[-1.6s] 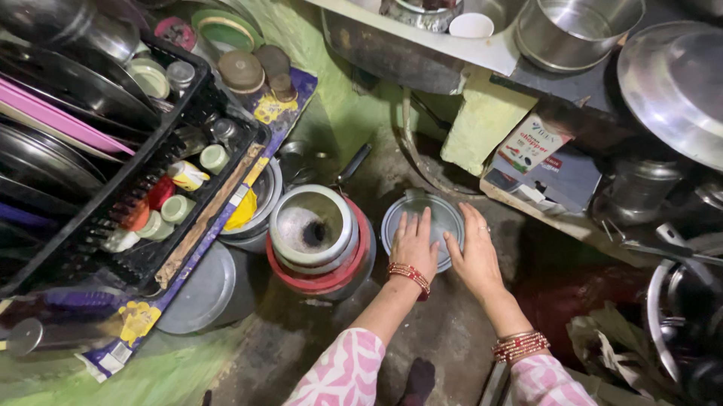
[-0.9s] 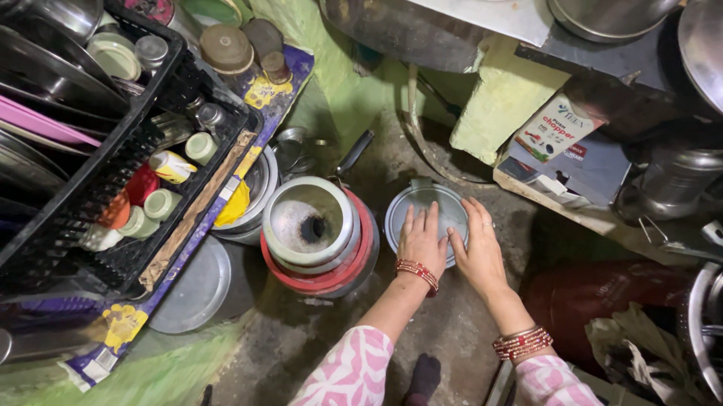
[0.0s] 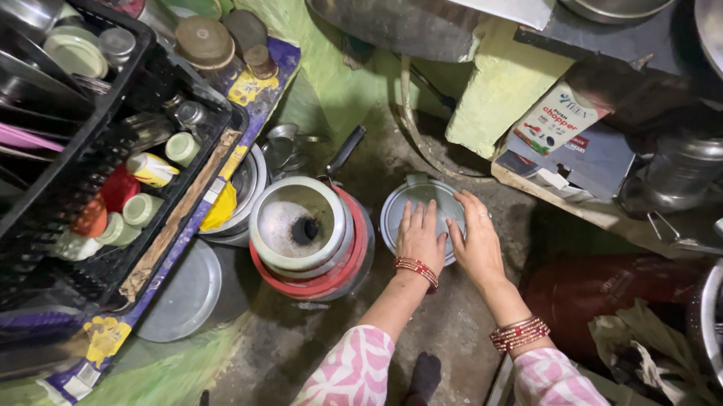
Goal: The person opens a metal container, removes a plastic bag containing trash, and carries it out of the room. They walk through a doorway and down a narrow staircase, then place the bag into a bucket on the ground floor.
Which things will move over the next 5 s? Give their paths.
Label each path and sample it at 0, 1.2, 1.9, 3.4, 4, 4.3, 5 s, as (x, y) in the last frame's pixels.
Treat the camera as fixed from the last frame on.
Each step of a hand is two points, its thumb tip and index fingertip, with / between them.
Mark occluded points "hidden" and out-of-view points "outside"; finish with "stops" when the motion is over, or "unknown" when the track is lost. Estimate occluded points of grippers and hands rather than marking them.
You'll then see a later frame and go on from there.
left hand: (444, 235)/(431, 200) (438, 233)/(428, 201) (438, 236)/(426, 204) (443, 242)/(435, 206) (430, 243)/(430, 210) (429, 246)/(427, 210) (427, 263)/(429, 219)
right hand: (449, 221)/(458, 194) (442, 222)/(450, 195) (439, 225)/(446, 200) (444, 228)/(454, 204) (429, 234)/(443, 209) (427, 236)/(441, 211) (421, 257)/(433, 222)

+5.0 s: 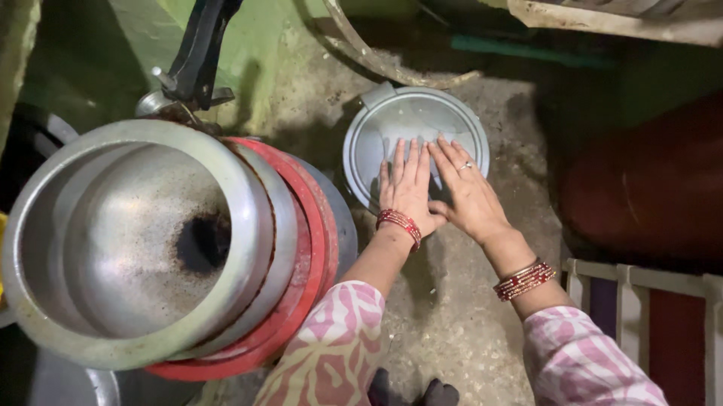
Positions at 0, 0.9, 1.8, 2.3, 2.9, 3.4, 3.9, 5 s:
round grey bin lid: (416, 155) (415, 154) (422, 113) (400, 45) stops
left hand: (442, 215)/(423, 143) (430, 234)/(426, 148) (435, 181)/(425, 91) (426, 112)/(420, 55) (425, 98)/(426, 42) (423, 99)/(408, 32) (417, 87)/(414, 29) (389, 72)/(400, 1)
right hand: (431, 209)/(433, 144) (440, 227)/(425, 168) (443, 177)/(449, 113) (435, 122)/(437, 61) (457, 104)/(458, 41) (445, 108)/(453, 43) (452, 102)/(443, 36) (434, 178)/(438, 117)

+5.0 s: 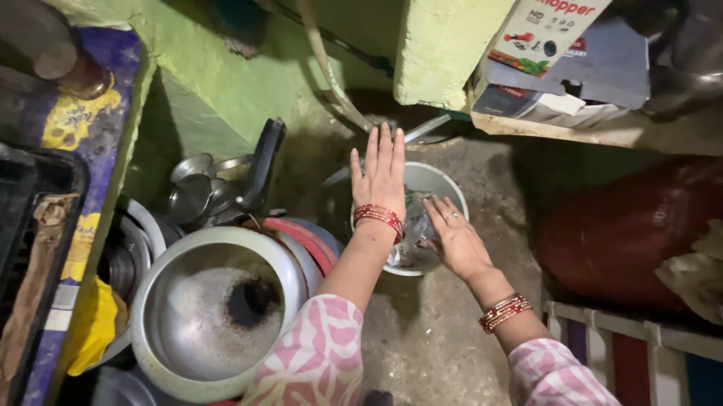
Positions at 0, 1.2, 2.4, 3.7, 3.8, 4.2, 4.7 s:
round grey bin lid: (387, 149) (387, 149) (387, 149) (387, 149) (392, 149) (379, 132) (381, 137)
left hand: (389, 172)/(397, 128) (385, 157)/(383, 114) (388, 159)/(385, 113) (398, 142)/(395, 124) (393, 153)/(380, 137) (374, 136)/(368, 116) (364, 171)/(356, 129)
right hand: (426, 245)/(427, 200) (416, 249)/(412, 220) (429, 214)/(429, 213) (438, 226)/(445, 231) (439, 228)/(444, 231) (437, 231)/(446, 236) (459, 229)/(472, 234)

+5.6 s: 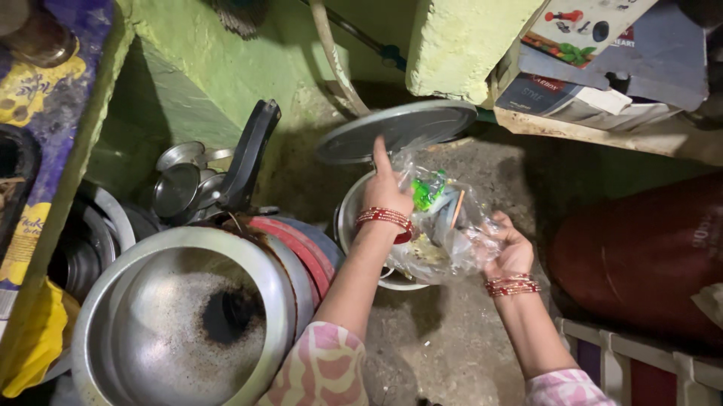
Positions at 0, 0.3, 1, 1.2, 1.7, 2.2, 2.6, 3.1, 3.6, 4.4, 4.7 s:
round grey bin lid: (396, 131) (402, 151) (402, 151) (402, 151) (402, 151) (402, 151) (402, 151) (402, 151) (402, 151) (404, 188) (409, 215)
clear plastic bag of trash: (438, 226) (433, 229) (425, 221) (428, 220) (435, 228) (425, 225) (415, 233) (416, 237) (427, 233) (521, 279) (570, 299)
left hand: (410, 189)/(374, 136) (424, 199)/(416, 188) (395, 183)/(394, 172) (389, 189)/(361, 167) (388, 192)/(381, 187) (402, 192)/(395, 191) (415, 186)/(408, 187) (422, 190)/(417, 185) (370, 166)/(379, 179) (379, 217)/(380, 218) (396, 255)/(395, 267)
right hand: (492, 225)/(495, 213) (481, 200)/(462, 205) (456, 196)/(455, 188) (461, 198)/(456, 185) (471, 202)/(463, 181) (461, 184)/(463, 179) (430, 193)/(428, 177) (420, 205)/(430, 184) (448, 206)/(445, 188) (540, 245)/(528, 219) (598, 253)/(581, 222)

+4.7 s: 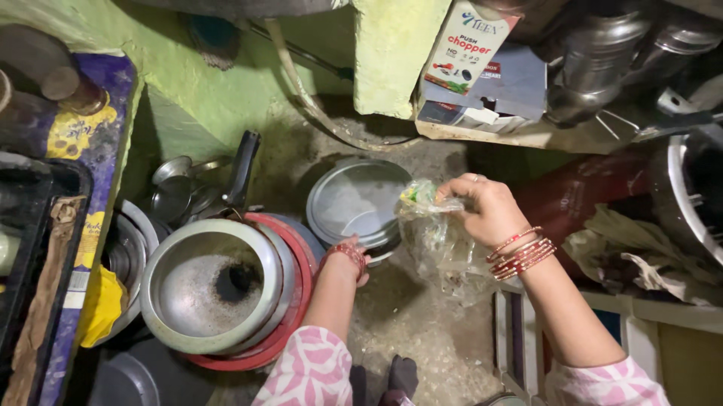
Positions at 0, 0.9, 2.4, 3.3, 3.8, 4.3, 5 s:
clear plastic bag of trash: (439, 240) (415, 226) (426, 237) (425, 250) (423, 239) (426, 235) (520, 285)
left hand: (358, 236)/(358, 245) (390, 194)/(386, 190) (418, 248)/(408, 223) (402, 225)/(394, 210) (402, 220)/(394, 207) (405, 227)/(398, 209) (490, 269)/(484, 238)
right hand: (453, 213)/(442, 196) (426, 202)/(430, 182) (444, 224)/(453, 201) (424, 319)/(452, 233) (439, 281)/(448, 231) (461, 260)/(445, 228) (573, 326)/(563, 280)

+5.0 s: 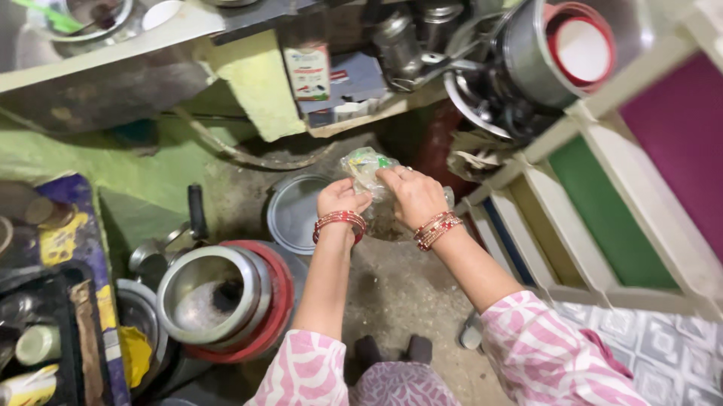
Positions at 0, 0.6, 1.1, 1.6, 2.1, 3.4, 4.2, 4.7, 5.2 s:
clear plastic bag of trash: (380, 192) (462, 220) (530, 266) (602, 347) outside outside outside outside outside
left hand: (369, 194)/(361, 179) (446, 214)/(438, 195) (505, 254)/(492, 228) (575, 322)/(565, 294) (677, 397)/(663, 365) outside outside outside outside
right hand: (401, 195)/(380, 174) (494, 231)/(480, 201) (568, 292)/(559, 253) (646, 381)/(647, 341) outside outside outside outside outside

